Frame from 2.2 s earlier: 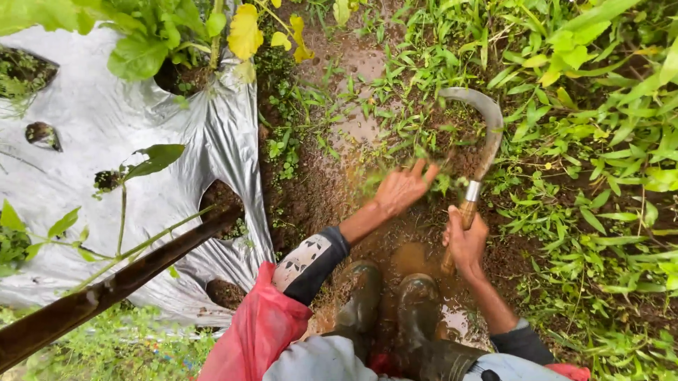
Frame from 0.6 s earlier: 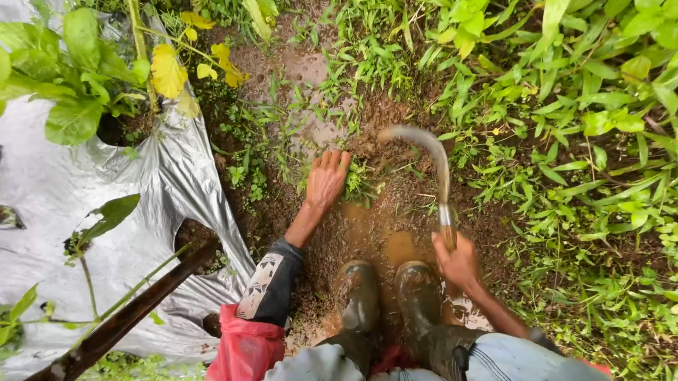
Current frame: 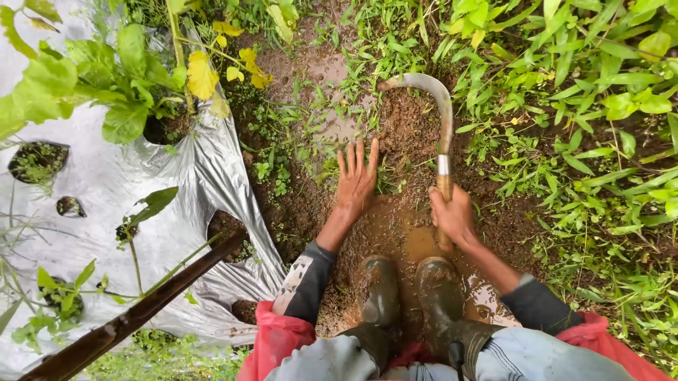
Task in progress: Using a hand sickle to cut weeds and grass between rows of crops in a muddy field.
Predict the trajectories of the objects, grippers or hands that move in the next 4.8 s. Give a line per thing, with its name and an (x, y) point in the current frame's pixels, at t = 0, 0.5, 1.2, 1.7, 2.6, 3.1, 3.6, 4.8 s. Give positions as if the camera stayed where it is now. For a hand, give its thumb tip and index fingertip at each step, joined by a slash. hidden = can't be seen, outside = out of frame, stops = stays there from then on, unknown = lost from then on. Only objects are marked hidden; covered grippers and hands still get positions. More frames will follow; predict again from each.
curved sickle with wooden handle: (444, 153) (430, 143) (440, 175) (433, 186) (431, 185) (414, 201) (382, 176) (411, 153)
bunch of cut green weeds: (373, 177) (369, 174) (356, 172) (354, 166) (346, 164) (322, 188) (314, 168) (340, 168)
left hand: (369, 180)/(374, 141) (364, 165)/(370, 149) (366, 169)/(369, 152) (368, 172)/(372, 153) (357, 154)/(356, 146) (326, 178)/(323, 176) (319, 159)/(323, 136) (331, 166)/(339, 141)
right hand: (432, 191)/(432, 195) (422, 183)/(422, 187) (430, 213)/(431, 221) (429, 224)/(428, 233) (433, 213)/(433, 231) (424, 227)/(431, 246) (393, 207)/(386, 217) (406, 192)/(403, 197)

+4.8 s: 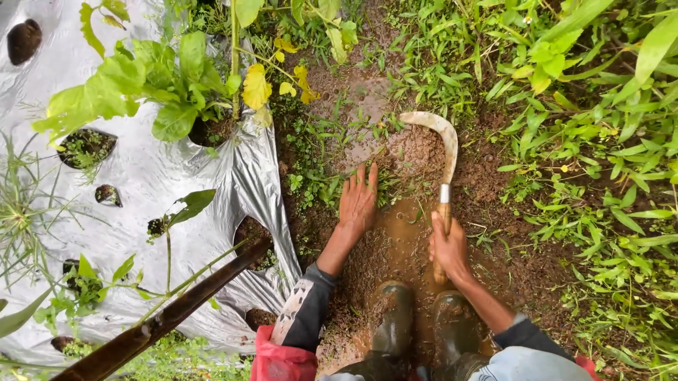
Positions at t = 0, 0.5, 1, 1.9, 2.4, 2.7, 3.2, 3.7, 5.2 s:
curved sickle with wooden handle: (446, 182) (450, 184) (453, 144) (457, 171) (452, 152) (455, 166) (449, 160) (430, 151) (444, 177)
left hand: (364, 185)/(376, 162) (376, 195)/(388, 166) (386, 208)/(373, 162) (388, 211)/(373, 167) (391, 211)/(372, 169) (392, 208)/(372, 167) (391, 209)/(373, 168) (389, 209)/(373, 168) (368, 191)/(372, 167)
right hand: (437, 220)/(433, 224) (440, 222)/(441, 227) (438, 182)/(438, 188) (443, 210)/(442, 213) (438, 191)/(439, 194) (444, 206)/(440, 209) (436, 197)/(431, 201) (424, 184)/(418, 194) (439, 209)/(431, 222)

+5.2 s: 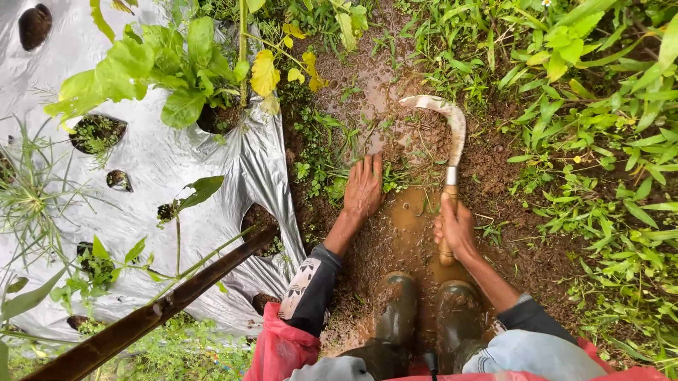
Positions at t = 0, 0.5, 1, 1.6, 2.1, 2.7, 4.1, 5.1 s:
curved sickle with wooden handle: (452, 165) (438, 178) (425, 178) (422, 150) (410, 146) (408, 198) (391, 187) (417, 191)
bunch of cut green weeds: (387, 178) (387, 178) (387, 178) (387, 178) (380, 195) (379, 209) (366, 224) (366, 224)
left hand: (374, 180)/(379, 156) (365, 188)/(371, 172) (353, 200)/(360, 177) (389, 209)/(398, 192) (364, 207)/(362, 182) (363, 224)/(366, 200) (305, 190)/(313, 182) (318, 180)/(320, 172)
right hand: (446, 198)/(438, 211) (436, 210)/(428, 227) (429, 207)/(426, 225) (422, 179)/(418, 196) (412, 174)/(407, 191) (420, 224)/(422, 244) (401, 216)/(404, 232) (423, 221)/(425, 238)

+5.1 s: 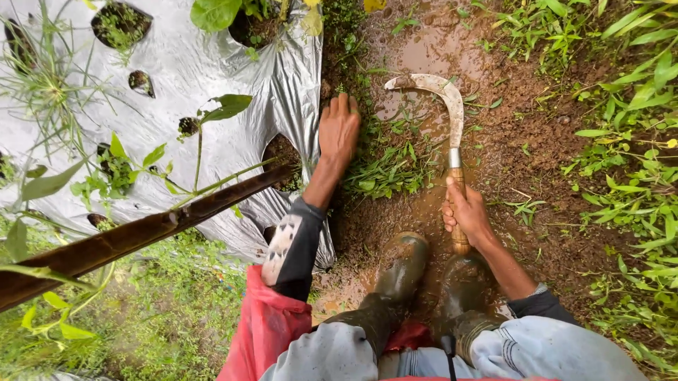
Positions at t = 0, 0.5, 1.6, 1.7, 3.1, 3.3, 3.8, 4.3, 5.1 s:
curved sickle with wooden handle: (454, 146) (454, 144) (436, 152) (432, 153) (444, 145) (454, 144) (459, 144) (473, 157) (439, 164)
bunch of cut green weeds: (390, 169) (390, 169) (390, 169) (390, 169) (390, 169) (390, 169) (397, 162) (404, 155) (405, 139)
left hand: (346, 116)/(351, 107) (359, 150)/(360, 138) (333, 186)/(331, 175) (323, 191)/(316, 180) (329, 178)/(334, 170) (335, 175)/(338, 175) (385, 180)/(394, 164) (381, 172)/(403, 155) (386, 132)/(406, 102)
right hand: (453, 179)/(450, 198) (453, 177)/(448, 196) (439, 184)/(440, 203) (435, 184)/(436, 202) (443, 178)/(442, 197) (451, 177)/(450, 196) (455, 177)/(451, 196) (473, 192)/(469, 211) (446, 196)/(445, 215)

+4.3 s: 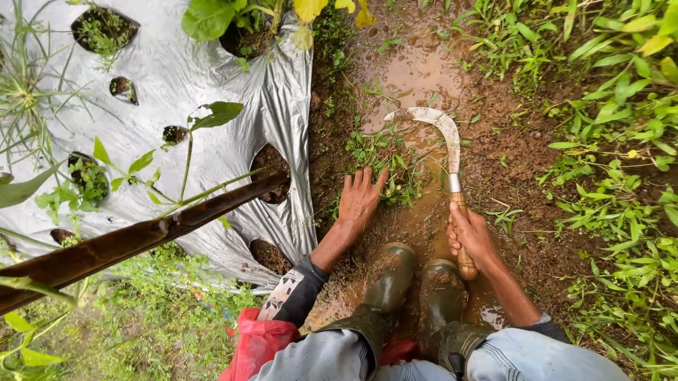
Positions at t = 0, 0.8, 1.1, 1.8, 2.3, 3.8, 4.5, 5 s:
curved sickle with wooden handle: (453, 171) (422, 177) (443, 160) (447, 132) (450, 137) (529, 155) (515, 140) (521, 151)
bunch of cut green weeds: (388, 169) (389, 154) (390, 148) (384, 144) (384, 144) (427, 101) (451, 47) (440, 9)
left hand: (365, 186)/(387, 170) (370, 147)/(389, 119) (357, 141)/(374, 111) (347, 93)/(342, 99) (345, 168)/(361, 135) (398, 113)/(418, 83) (431, 111)/(447, 64) (434, 122)/(463, 53)
right hand: (455, 204)/(451, 223) (430, 209)/(429, 227) (442, 190)/(437, 208) (443, 163)/(436, 182) (443, 166)/(438, 185) (511, 201)/(512, 202) (482, 174)/(480, 184) (487, 179)/(484, 187)

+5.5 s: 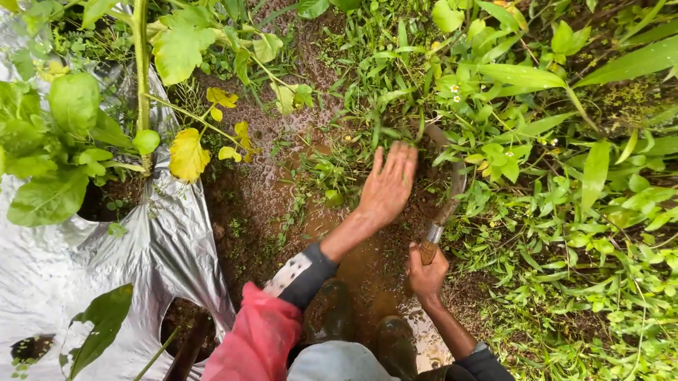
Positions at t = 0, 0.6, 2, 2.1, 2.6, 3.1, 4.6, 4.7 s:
curved sickle with wooden handle: (440, 221) (426, 237) (416, 218) (417, 202) (413, 222) (433, 196) (419, 228) (425, 229)
bunch of cut green weeds: (337, 177) (336, 174) (335, 168) (335, 167) (334, 169) (335, 177) (370, 153) (379, 145)
left hand: (397, 183)/(412, 149) (365, 165)/(373, 162) (349, 146)/(349, 142) (349, 146)/(347, 143) (300, 151)/(304, 138) (402, 135)/(417, 131) (369, 156)/(364, 142) (376, 150)/(374, 131)
right hand: (414, 246)/(414, 255) (408, 267)/(406, 274) (403, 254)/(402, 259) (401, 237)/(400, 243) (401, 256)/(401, 265) (414, 232)/(413, 234) (395, 255)/(393, 259) (398, 254)/(396, 258)

